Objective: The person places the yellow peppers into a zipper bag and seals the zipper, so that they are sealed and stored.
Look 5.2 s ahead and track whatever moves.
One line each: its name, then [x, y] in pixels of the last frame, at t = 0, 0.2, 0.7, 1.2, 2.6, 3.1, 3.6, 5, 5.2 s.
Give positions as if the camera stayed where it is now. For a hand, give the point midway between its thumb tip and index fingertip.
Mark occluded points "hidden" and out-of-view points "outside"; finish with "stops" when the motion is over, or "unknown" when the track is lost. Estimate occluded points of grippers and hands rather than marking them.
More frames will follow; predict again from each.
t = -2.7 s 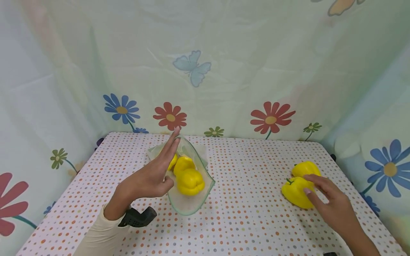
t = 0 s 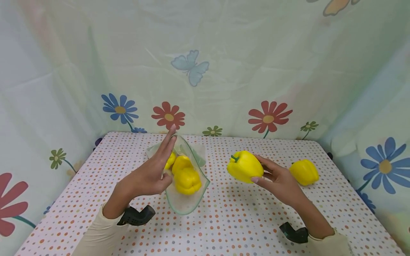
translucent zipper bag with green rim: [184, 177] [183, 177] [183, 178] [183, 179] [183, 178] [183, 177] [183, 176] [190, 167] [190, 172]
yellow bell pepper: [245, 167] [240, 167] [223, 169] [199, 178] [188, 168] [188, 166] [183, 168] [174, 163] [174, 163]
right hand: [263, 166] [258, 167] [241, 170] [222, 177] [205, 168] [203, 168] [196, 168] [214, 161] [224, 165]

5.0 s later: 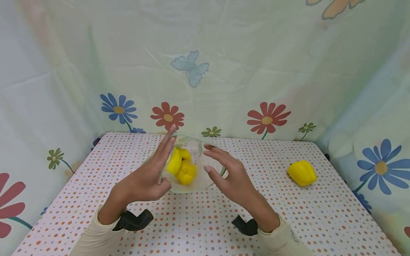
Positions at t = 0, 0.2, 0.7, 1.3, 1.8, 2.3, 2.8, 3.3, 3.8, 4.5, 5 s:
yellow bell pepper: [302, 174] [302, 174] [302, 174] [302, 174] [302, 174] [302, 173] [301, 173] [291, 163] [273, 159] [244, 166] [213, 174]
right hand: [214, 161] [224, 165] [260, 154] [303, 152] [318, 157] [314, 164] [313, 166] [301, 156] [280, 153] [251, 161] [220, 172]

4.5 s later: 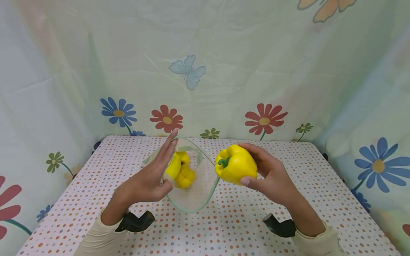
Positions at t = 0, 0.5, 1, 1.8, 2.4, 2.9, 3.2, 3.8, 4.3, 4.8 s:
yellow bell pepper: [236, 165] [208, 174] [198, 178] [191, 170] [192, 174] [188, 182] stops
left hand: [182, 160] [181, 160] [181, 160] [181, 160] [180, 160] [180, 160] [179, 158] [180, 159] [179, 158] [174, 154]
right hand: [248, 161] [218, 173] [207, 176] [195, 168] [201, 173] [204, 171] [222, 171] [218, 180] [215, 182] [228, 166]

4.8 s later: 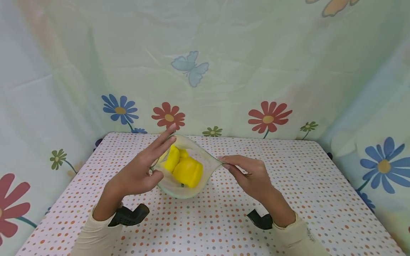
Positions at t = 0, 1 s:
translucent zipper bag with green rim: [186, 169] [196, 158]
yellow bell pepper: [171, 159] [182, 158]
yellow bell pepper: [188, 172] [201, 163]
right hand: [232, 166] [256, 140]

